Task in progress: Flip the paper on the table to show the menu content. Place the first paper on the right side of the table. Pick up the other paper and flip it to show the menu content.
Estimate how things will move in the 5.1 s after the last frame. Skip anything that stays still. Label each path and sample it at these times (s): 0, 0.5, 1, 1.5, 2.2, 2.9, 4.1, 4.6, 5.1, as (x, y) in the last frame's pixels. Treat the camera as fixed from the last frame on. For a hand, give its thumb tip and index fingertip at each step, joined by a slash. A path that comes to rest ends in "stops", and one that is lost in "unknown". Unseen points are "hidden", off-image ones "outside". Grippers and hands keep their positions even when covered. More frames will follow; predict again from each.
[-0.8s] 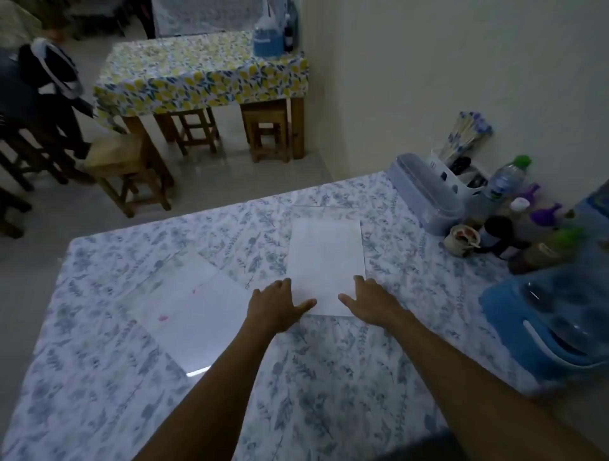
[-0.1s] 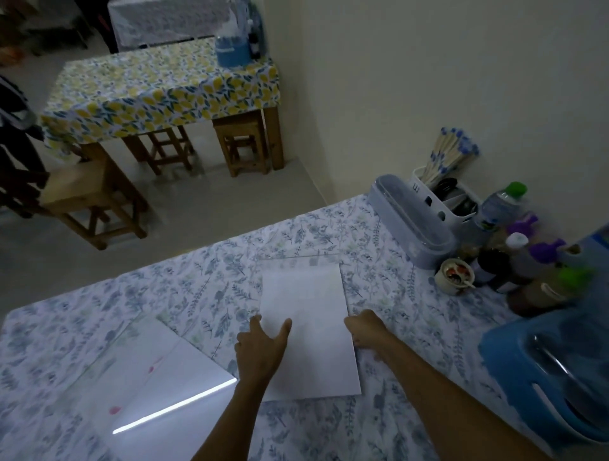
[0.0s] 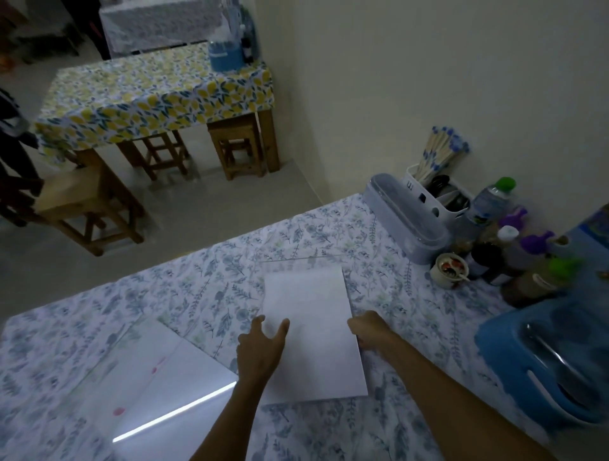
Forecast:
Thai food menu in clear stand: (310, 331) (319, 365) (309, 289) (312, 285) (307, 289) stops
Chinese food menu in clear stand: (157, 395) (157, 395) (157, 395) (157, 395) (157, 395) (166, 422) (119, 385) (103, 367) (31, 322)
left hand: (289, 319)/(265, 318) (265, 358)/(265, 362) (255, 297)/(265, 292) (270, 315)/(267, 304) (158, 407)/(149, 399) (127, 456)/(105, 457) outside/(70, 454) (75, 439)/(71, 425) (13, 384)/(9, 374)
right hand: (350, 328)/(355, 332) (370, 348)/(366, 348) (356, 297)/(357, 302) (349, 316)/(361, 329) (205, 395)/(219, 377) (214, 402)/(226, 376) (189, 387)/(201, 383) (171, 367)/(183, 369) (105, 325)/(114, 323)

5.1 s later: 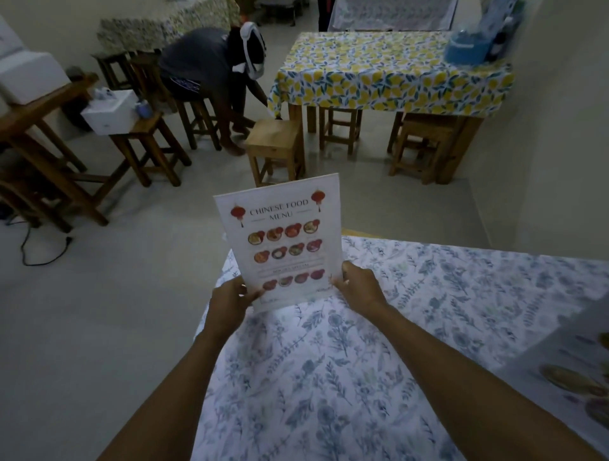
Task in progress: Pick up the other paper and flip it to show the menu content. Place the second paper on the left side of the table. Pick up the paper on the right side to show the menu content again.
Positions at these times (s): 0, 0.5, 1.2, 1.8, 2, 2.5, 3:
Thai food menu in clear stand: (576, 380) (576, 380) (576, 380) (576, 380) (576, 380) outside outside
Chinese food menu in clear stand: (284, 242) (280, 230) stops
left hand: (264, 290)/(258, 278) (261, 275)/(252, 267) (324, 302)/(292, 299) outside/(530, 409) outside/(544, 401) (565, 375)/(536, 339) (584, 312)/(559, 289)
right hand: (335, 277)/(338, 278) (328, 265)/(333, 264) (410, 310)/(418, 298) outside outside outside outside

